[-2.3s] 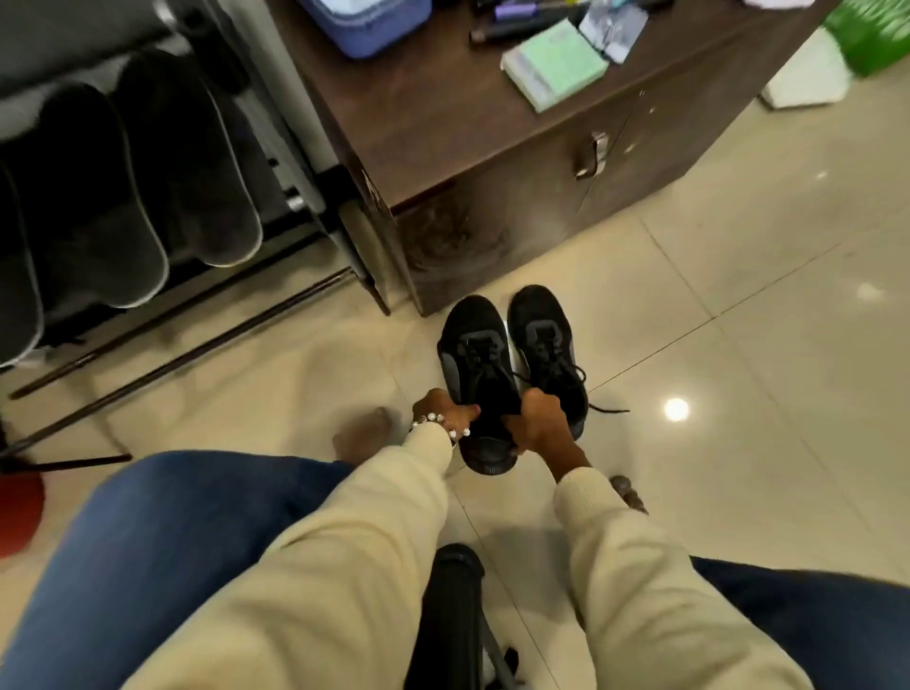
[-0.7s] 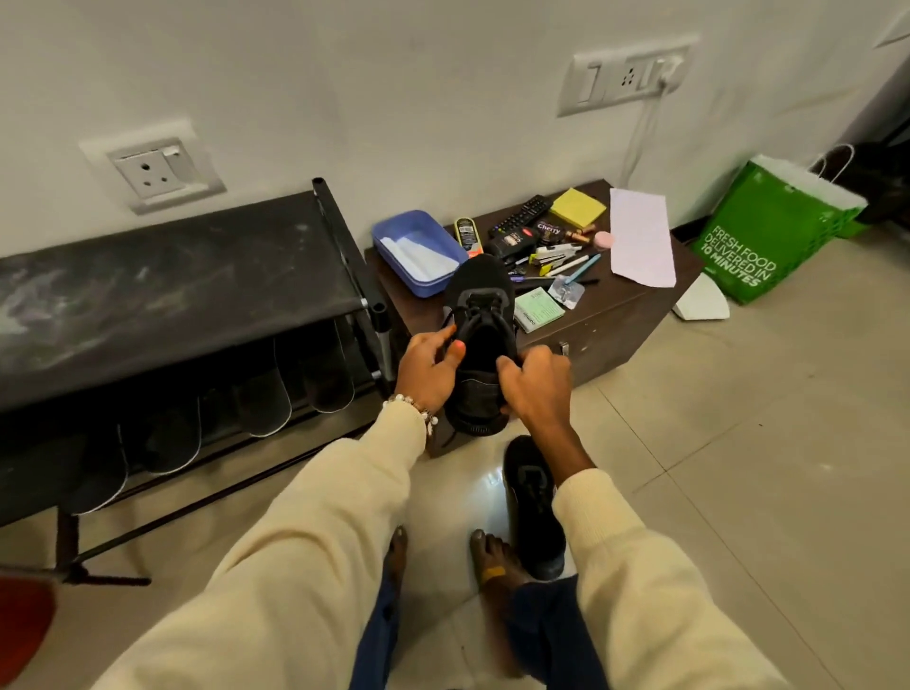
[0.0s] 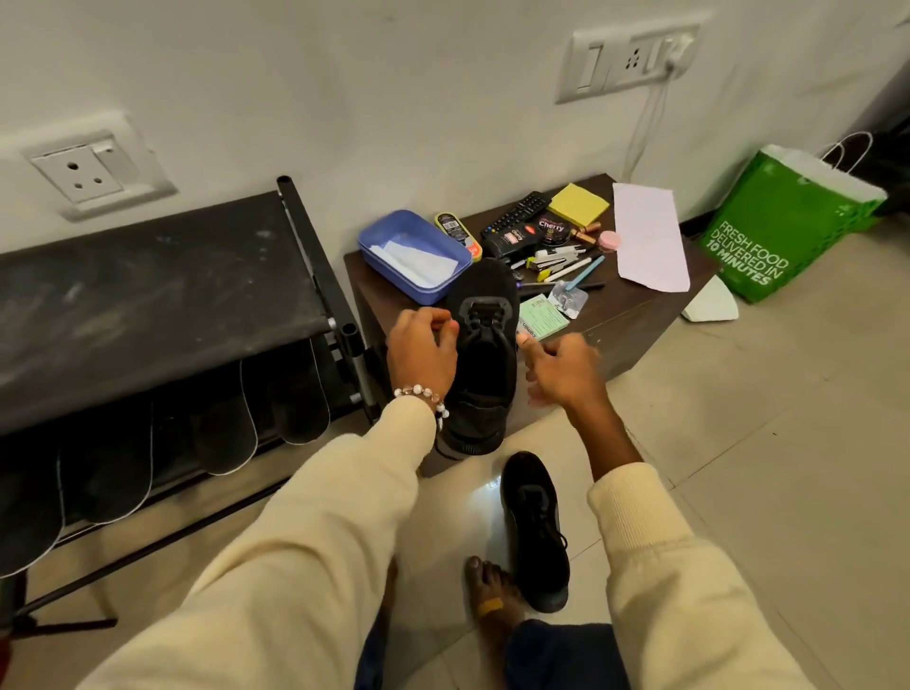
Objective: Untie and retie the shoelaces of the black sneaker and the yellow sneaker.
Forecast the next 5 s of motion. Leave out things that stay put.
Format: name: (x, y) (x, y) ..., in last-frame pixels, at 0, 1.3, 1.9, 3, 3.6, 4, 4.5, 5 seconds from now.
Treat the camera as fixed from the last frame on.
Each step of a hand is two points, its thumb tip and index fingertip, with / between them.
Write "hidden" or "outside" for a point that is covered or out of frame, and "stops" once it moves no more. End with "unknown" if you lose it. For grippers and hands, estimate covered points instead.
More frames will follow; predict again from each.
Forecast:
left hand: (449, 318)/(444, 312) (453, 315)/(462, 310) (457, 306)/(470, 302) (467, 316)/(474, 312) (449, 310)/(458, 311) (447, 307)/(454, 310) (450, 328)/(453, 321) (438, 314)/(454, 323)
right hand: (519, 333)/(528, 362) (510, 323)/(505, 309) (508, 321)/(499, 317) (495, 318)/(494, 318) (499, 316)/(499, 324) (502, 314)/(496, 320) (508, 340)/(505, 331) (537, 327)/(517, 328)

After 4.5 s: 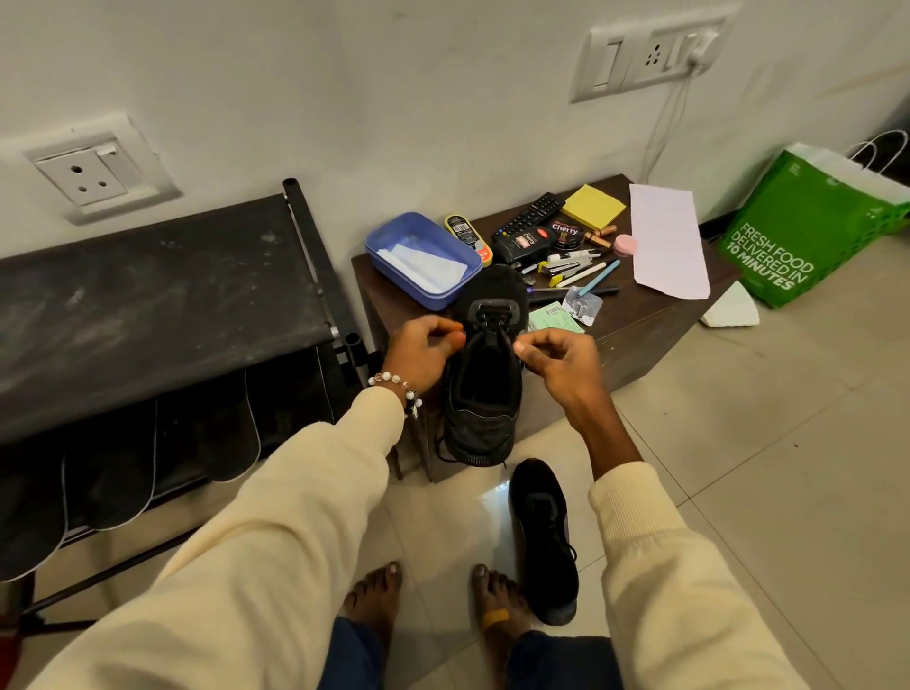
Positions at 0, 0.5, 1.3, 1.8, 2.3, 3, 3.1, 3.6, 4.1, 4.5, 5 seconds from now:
black sneaker: (483, 364) (485, 364) (486, 364) (489, 371) (494, 383) (494, 380) (495, 381) (493, 380) (493, 377) (492, 374) (488, 369)
left hand: (457, 336)/(461, 329) (445, 322)/(462, 331) (437, 313)/(435, 332) (451, 203)/(487, 175) outside/(529, 33) outside outside outside (543, 43)/(552, 25) (557, 44)/(565, 26) (464, 233)/(468, 246)
right hand: (518, 350)/(515, 341) (548, 337)/(527, 338) (558, 332)/(557, 341) (576, 204)/(552, 184) (580, 30)/(589, 42) outside outside outside outside (520, 160)/(518, 155) (511, 174)/(507, 176)

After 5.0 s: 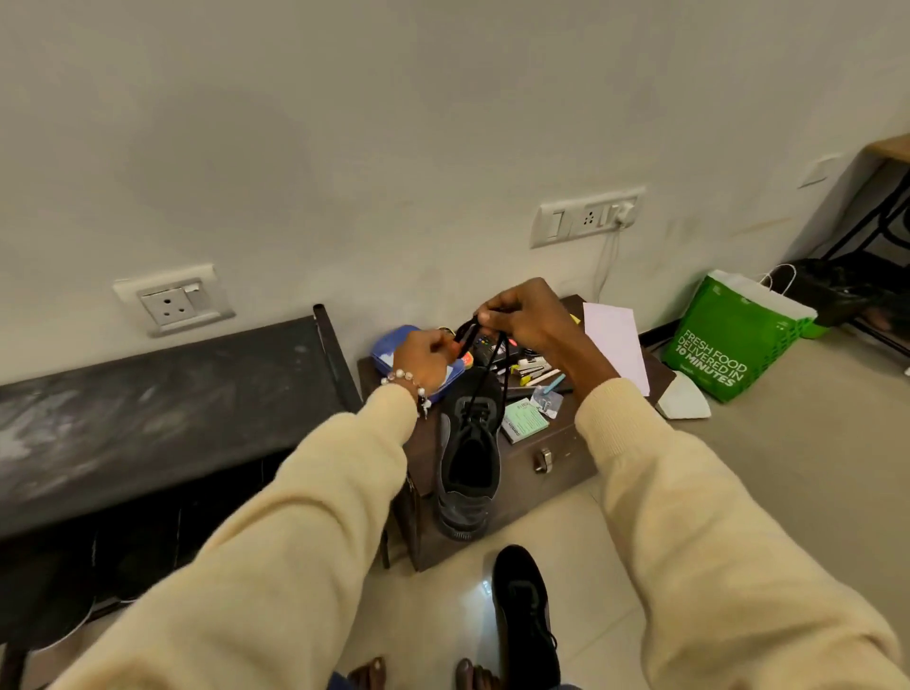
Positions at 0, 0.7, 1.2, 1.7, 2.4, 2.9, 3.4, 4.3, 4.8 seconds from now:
black sneaker: (468, 452) (466, 453) (468, 455) (466, 452) (465, 449) (463, 447) (462, 449) (466, 511) (463, 645)
left hand: (450, 352)/(453, 360) (486, 363)/(488, 353) (448, 407)/(444, 402) (449, 450)/(436, 441) (445, 454)/(440, 434) (450, 450)/(445, 436) (449, 452)/(438, 442) (440, 532)/(442, 511) (430, 677)/(429, 644)
right hand: (482, 318)/(480, 318) (490, 390)/(489, 384) (467, 388)/(459, 377) (467, 438)/(452, 425) (476, 464)/(449, 462) (461, 435)/(468, 435) (476, 449)/(476, 439) (471, 532)/(503, 521) outside/(499, 656)

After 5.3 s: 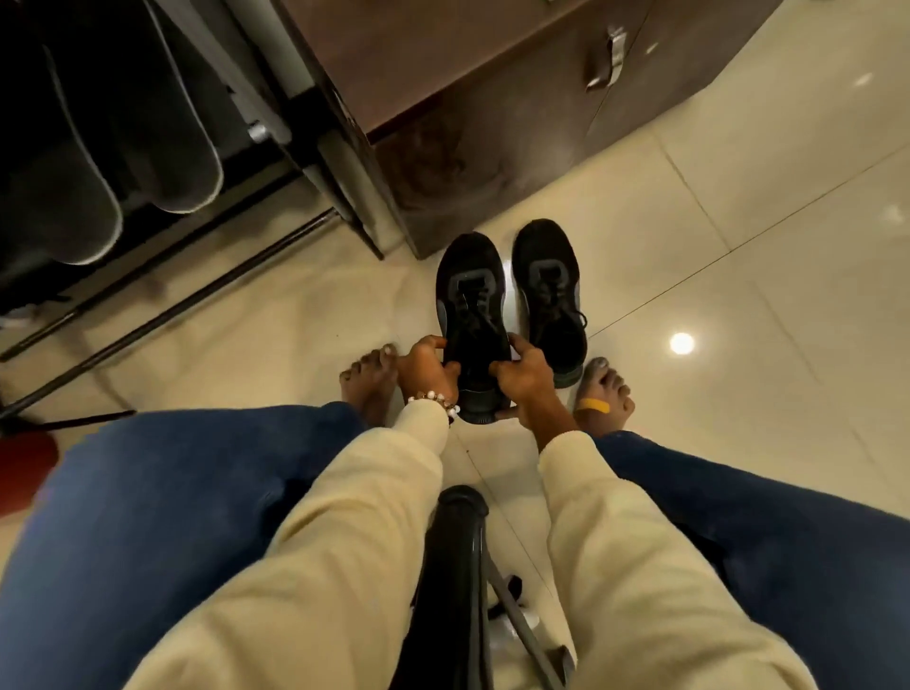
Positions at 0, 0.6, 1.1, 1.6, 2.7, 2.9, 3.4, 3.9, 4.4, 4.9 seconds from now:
black sneaker: (473, 324) (478, 309) (479, 310) (464, 340) stops
yellow and grey sneaker: (69, 624) (69, 624) (69, 624) (69, 624) (69, 624) (69, 624) (69, 624) (85, 624) outside outside
left hand: (449, 352)/(441, 333) (458, 367)/(459, 337) (475, 352)/(473, 334) (408, 345)/(417, 315) outside outside outside (136, 627)/(131, 626) (7, 653)/outside outside
right hand: (493, 364)/(507, 332) (507, 359)/(515, 332) (508, 343)/(510, 327) (533, 343)/(533, 308) outside outside outside (115, 628)/(116, 592) outside outside

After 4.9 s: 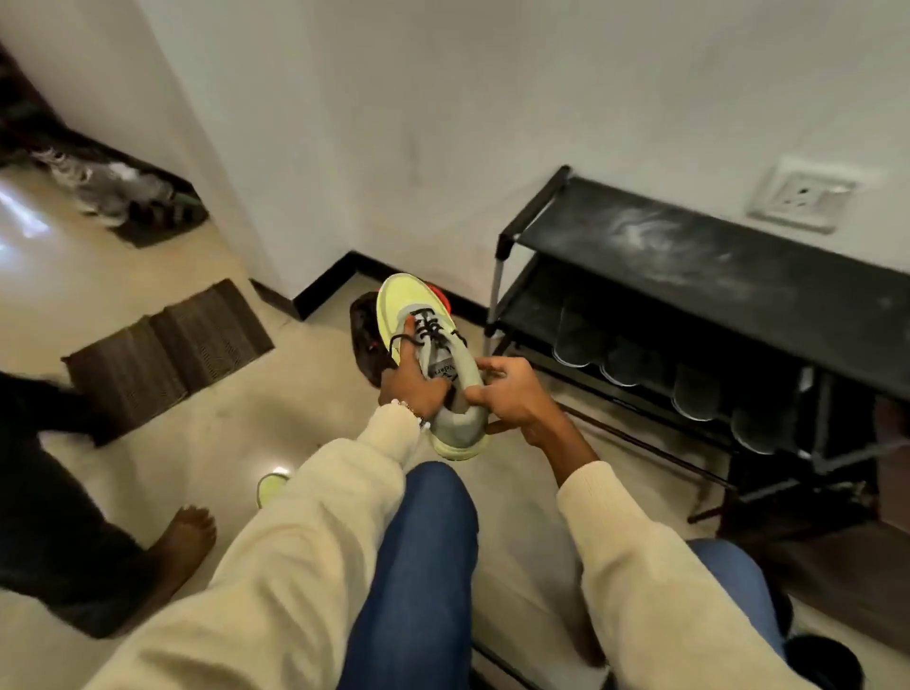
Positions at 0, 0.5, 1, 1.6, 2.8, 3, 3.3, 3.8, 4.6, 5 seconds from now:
yellow and grey sneaker: (434, 364) (724, 413) outside outside outside outside outside outside outside outside
left hand: (444, 378)/(406, 318) (725, 423)/(738, 329) outside outside outside outside outside outside outside outside
right hand: (463, 397)/(466, 366) (768, 465)/(770, 444) outside outside outside outside outside outside outside outside

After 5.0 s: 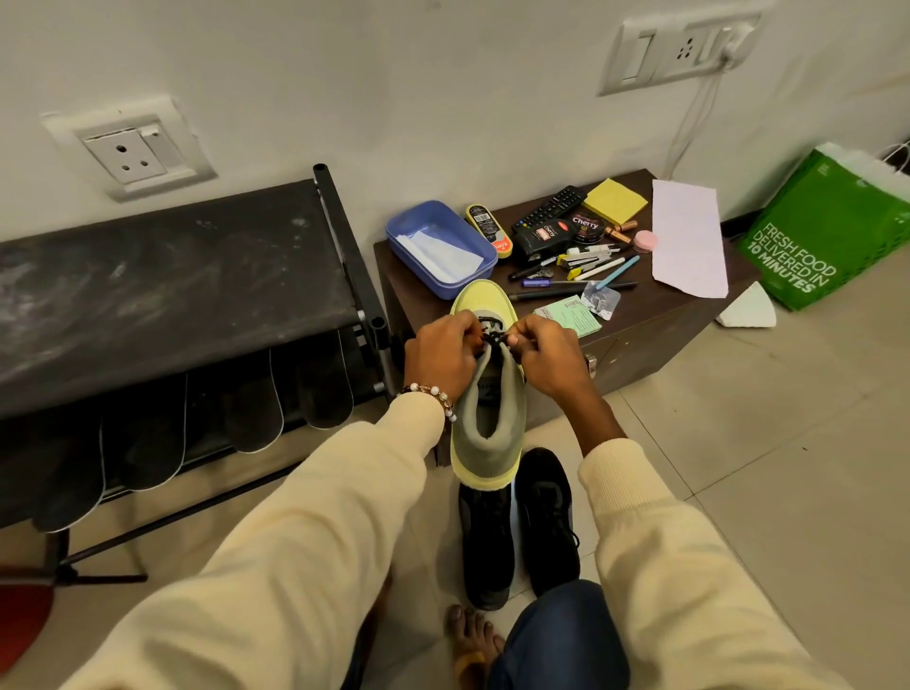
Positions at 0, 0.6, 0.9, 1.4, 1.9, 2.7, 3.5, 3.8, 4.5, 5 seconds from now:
yellow and grey sneaker: (486, 384) (488, 383) (486, 384) (486, 383) (487, 384) (493, 423) (492, 420) (492, 418) (491, 405) (487, 397)
left hand: (467, 335)/(477, 330) (474, 333)/(471, 332) (474, 361)/(473, 358) (452, 336)/(454, 337) (473, 324)/(461, 342) (525, 97)/(540, 54) outside outside outside (443, 187)/(457, 190)
right hand: (515, 336)/(509, 342) (517, 337)/(510, 338) (514, 359)/(507, 352) (532, 345)/(527, 344) (520, 330)/(520, 345) (577, 87)/(568, 56) outside outside (577, 77)/(571, 86) (501, 129)/(504, 130)

